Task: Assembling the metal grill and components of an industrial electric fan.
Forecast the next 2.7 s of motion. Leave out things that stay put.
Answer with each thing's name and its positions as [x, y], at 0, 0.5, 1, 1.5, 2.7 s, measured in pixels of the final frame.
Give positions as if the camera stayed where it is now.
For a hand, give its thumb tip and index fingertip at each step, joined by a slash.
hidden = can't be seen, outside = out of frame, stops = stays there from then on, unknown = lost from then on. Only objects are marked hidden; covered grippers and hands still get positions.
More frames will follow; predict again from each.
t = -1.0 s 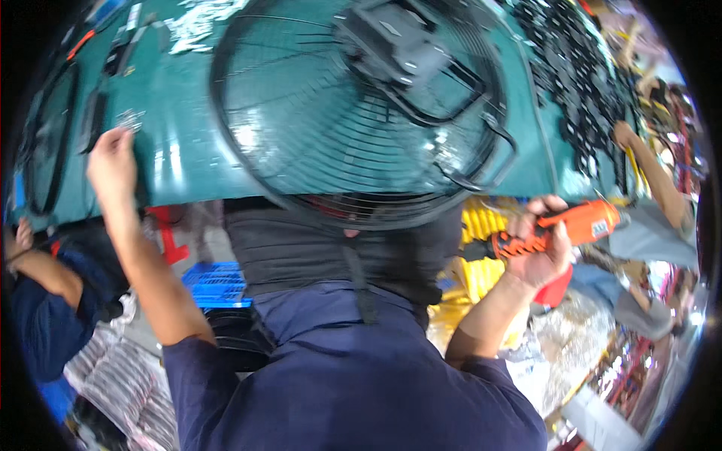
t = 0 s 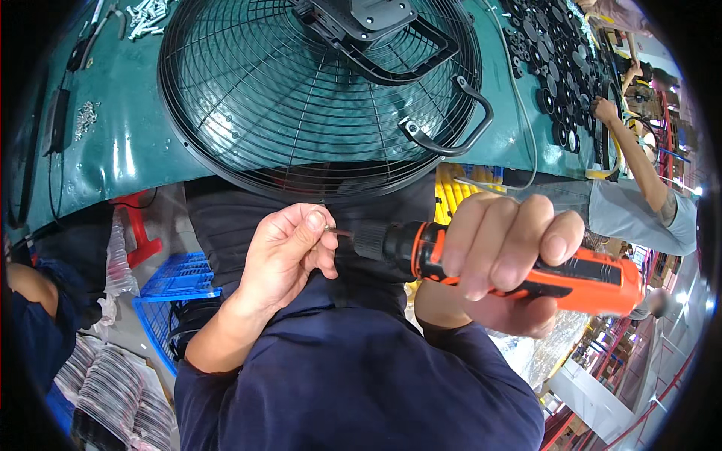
orange and black electric screwdriver: [508, 266] [488, 276] [480, 265] [454, 240] [470, 242]
small silver screw: [327, 228] [328, 225] [332, 214] [330, 205] [282, 208]
left hand: [315, 213]/[331, 226] [312, 210]/[328, 220] [321, 214]/[336, 221] [318, 203]/[332, 228] [314, 200]/[319, 185]
right hand: [550, 321]/[566, 245] [521, 341]/[544, 272] [506, 333]/[531, 264] [480, 305]/[495, 212] [479, 337]/[457, 295]

